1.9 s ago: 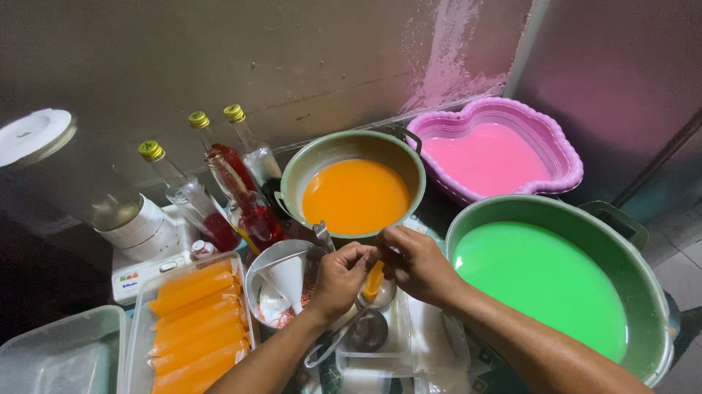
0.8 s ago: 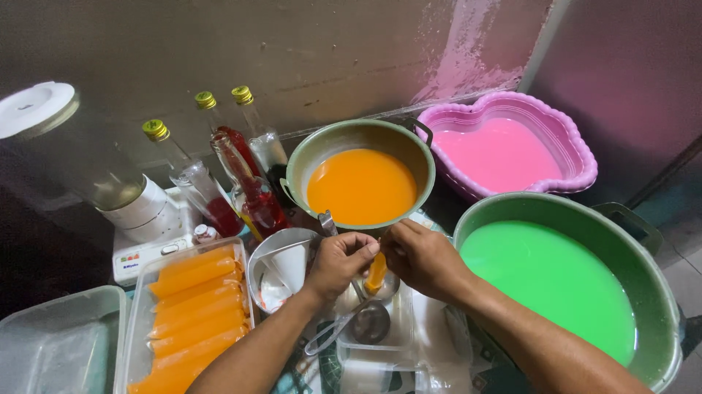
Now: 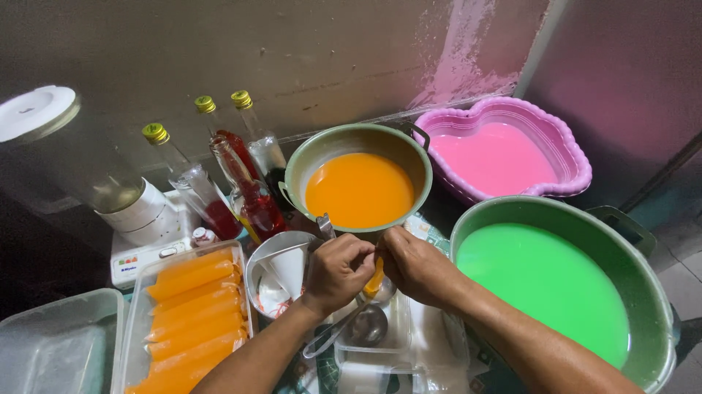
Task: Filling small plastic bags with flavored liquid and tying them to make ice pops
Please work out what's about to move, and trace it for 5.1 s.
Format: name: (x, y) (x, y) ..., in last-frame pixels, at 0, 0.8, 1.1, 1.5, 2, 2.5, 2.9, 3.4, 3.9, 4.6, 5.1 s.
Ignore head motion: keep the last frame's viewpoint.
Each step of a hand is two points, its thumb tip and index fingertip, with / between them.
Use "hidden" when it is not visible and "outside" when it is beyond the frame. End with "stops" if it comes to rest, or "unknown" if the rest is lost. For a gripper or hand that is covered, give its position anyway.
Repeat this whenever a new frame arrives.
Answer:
filled orange ice pop bag: (374, 277) (375, 274) (376, 274) (379, 272) (380, 271) (380, 272) (378, 268) (375, 268) (376, 263) (224, 244) (188, 287)
left hand: (375, 252)/(378, 254) (371, 248)/(373, 248) (374, 250)/(376, 250) (376, 251)/(373, 253) (375, 254)/(372, 258) (374, 253)/(374, 251) (382, 269)/(383, 235) (387, 272)/(379, 246) (385, 276)/(382, 250) (251, 247)/(252, 221) (216, 296)/(219, 276)
right hand: (380, 258)/(383, 247) (383, 254)/(380, 251) (382, 260)/(380, 250) (394, 246)/(391, 242) (401, 238)/(395, 242) (396, 249)/(392, 246) (394, 248)/(392, 243) (394, 254)/(386, 252) (393, 254)/(388, 250) (387, 253)/(387, 248) (383, 252)/(386, 249)

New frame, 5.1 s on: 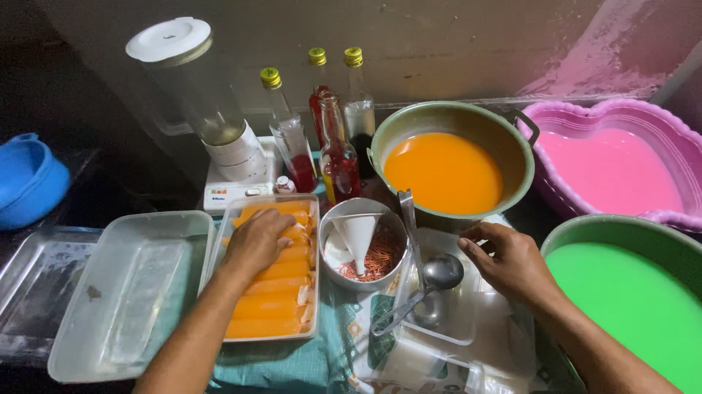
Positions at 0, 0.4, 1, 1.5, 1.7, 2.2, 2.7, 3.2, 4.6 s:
empty clear plastic bag: hidden hidden hidden hidden (477, 250) (494, 256) (487, 244) (494, 235) (590, 225)
left hand: (288, 242)/(294, 225) (295, 238)/(296, 221) (489, 303)/(486, 289) (476, 290)/(484, 272) (468, 263)/(469, 261) (475, 238)/(481, 247) (515, 256)/(509, 225) (512, 249)/(517, 253) (511, 330)/(503, 304)
right hand: (463, 241)/(465, 240) (464, 243)/(463, 239) (491, 215)/(492, 211) (489, 215)/(491, 216) (491, 215)/(490, 220) (508, 262)/(491, 228) (490, 243)/(497, 241) (509, 229)/(513, 224) (666, 162)/(674, 162)

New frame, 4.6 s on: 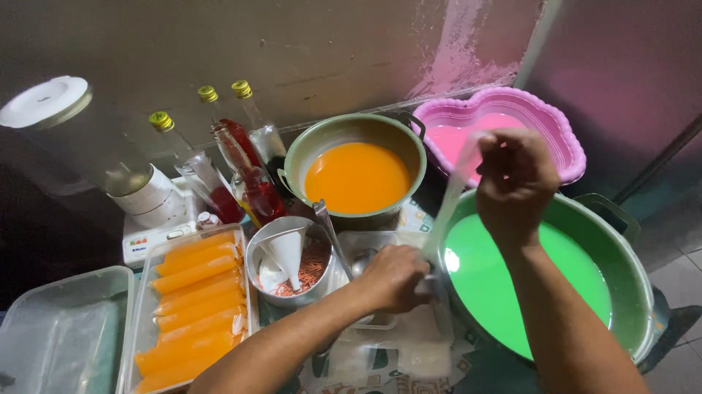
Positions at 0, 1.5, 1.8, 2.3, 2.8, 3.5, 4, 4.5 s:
empty clear plastic bag: (452, 197) (347, 248) (350, 260) (355, 267) (352, 267) (349, 272) (350, 277) (368, 296)
left hand: (431, 303)/(421, 282) (356, 227)/(359, 223) (359, 237)/(360, 238) (358, 244)/(361, 251) (356, 243)/(350, 249) (351, 241)/(351, 243) (361, 247)/(358, 246) (354, 250)/(350, 247)
right hand: (488, 136)/(490, 135) (359, 237)/(364, 226) (354, 233)/(353, 231) (358, 242)/(355, 240) (352, 241)/(349, 239) (356, 247)/(347, 241) (326, 235)/(323, 221) (285, 251)/(281, 238)

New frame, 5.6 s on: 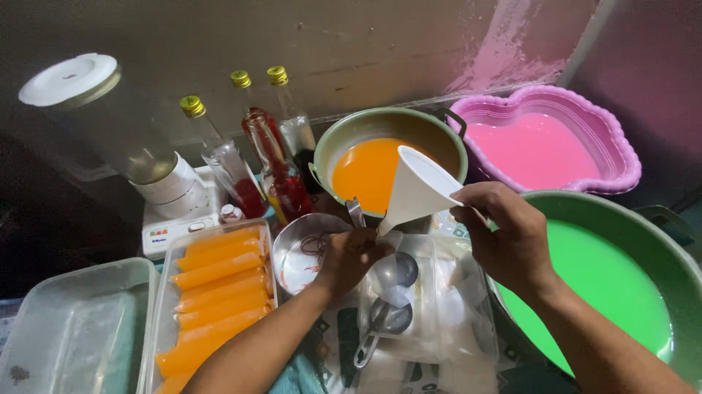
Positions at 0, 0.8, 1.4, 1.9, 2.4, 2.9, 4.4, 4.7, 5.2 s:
empty clear plastic bag: (389, 279) (390, 278) (391, 276) (387, 268) (366, 250) (374, 261) (390, 274) stops
white plastic funnel: (417, 188) (419, 196) (423, 184) (407, 199) (421, 189) (430, 183) (420, 193) stops
left hand: (387, 246)/(377, 246) (389, 246)/(382, 242) (393, 244)/(381, 232) (391, 238)/(380, 224) (354, 221)/(348, 230) (374, 230)/(363, 238) (393, 244)/(372, 245) stops
right hand: (458, 203)/(456, 203) (455, 208)/(452, 215) (455, 197)/(456, 202) (442, 213)/(438, 222) (450, 202)/(452, 208) (461, 199)/(462, 204) (450, 213)/(458, 210) (463, 208)/(466, 204) (459, 210)/(463, 206)

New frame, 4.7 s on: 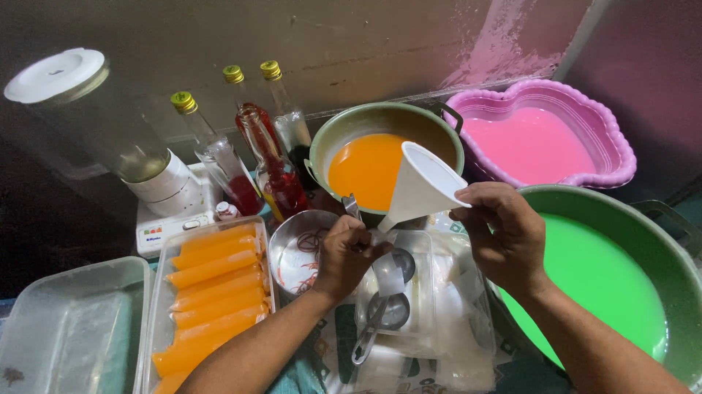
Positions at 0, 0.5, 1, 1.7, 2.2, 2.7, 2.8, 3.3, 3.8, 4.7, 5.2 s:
empty clear plastic bag: (387, 271) (387, 272) (387, 272) (385, 279) (388, 278) (391, 273) (392, 272) (388, 276) (388, 275) (388, 264) (380, 257)
white plastic funnel: (422, 184) (421, 189) (414, 197) (413, 197) (397, 201) (382, 201) (380, 202) (398, 207) (400, 202) (378, 200) (357, 190)
left hand: (389, 242)/(370, 245) (388, 244)/(368, 247) (389, 245)/(369, 248) (389, 244)/(379, 244) (387, 243)/(386, 247) (388, 236)/(380, 237) (393, 238)/(382, 242) (393, 250)/(386, 243) (386, 247)/(384, 237) (385, 239)/(377, 219) (375, 228)/(381, 229)
right hand: (461, 205)/(464, 201) (457, 206)/(461, 203) (445, 214)/(445, 215) (449, 210)/(446, 213) (432, 221)/(428, 211) (418, 236)/(417, 205) (416, 236)/(416, 203) (430, 226)/(434, 206) (431, 221)/(438, 202) (385, 365)/(359, 327) (370, 353)/(372, 339)

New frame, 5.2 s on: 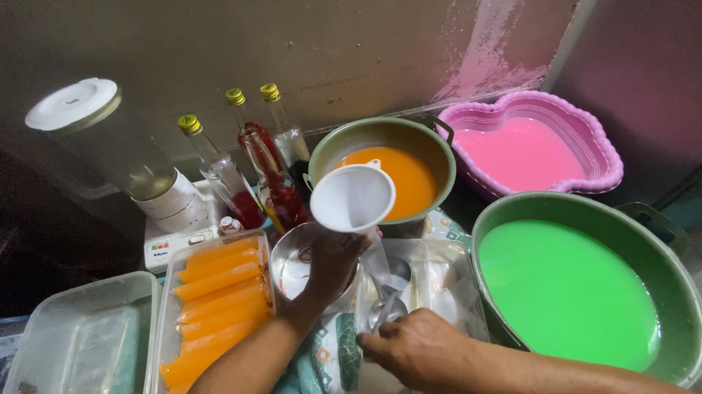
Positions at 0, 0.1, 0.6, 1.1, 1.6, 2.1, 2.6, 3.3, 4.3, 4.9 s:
empty clear plastic bag: (376, 263) (376, 258) (374, 245) (382, 254) (379, 256) stops
white plastic funnel: (353, 200) (344, 195) (341, 157) (363, 189) stops
small metal ladle: (383, 314) (386, 307) (452, 260) (435, 181) (424, 181) (395, 196) (398, 194) (402, 192) (409, 167) hidden
left hand: (371, 235)/(377, 236) (364, 231)/(375, 233) (371, 201)/(359, 212) (376, 231)/(382, 222) (381, 224)/(369, 228) stops
right hand: (369, 357)/(371, 343) (377, 342)/(381, 325) (494, 241)/(497, 239) (471, 181)/(472, 180) (446, 196)/(444, 182) (406, 202)/(401, 195) (396, 180)/(389, 168) (419, 206)/(415, 197) (426, 167)/(423, 161) (398, 183)/(393, 175)

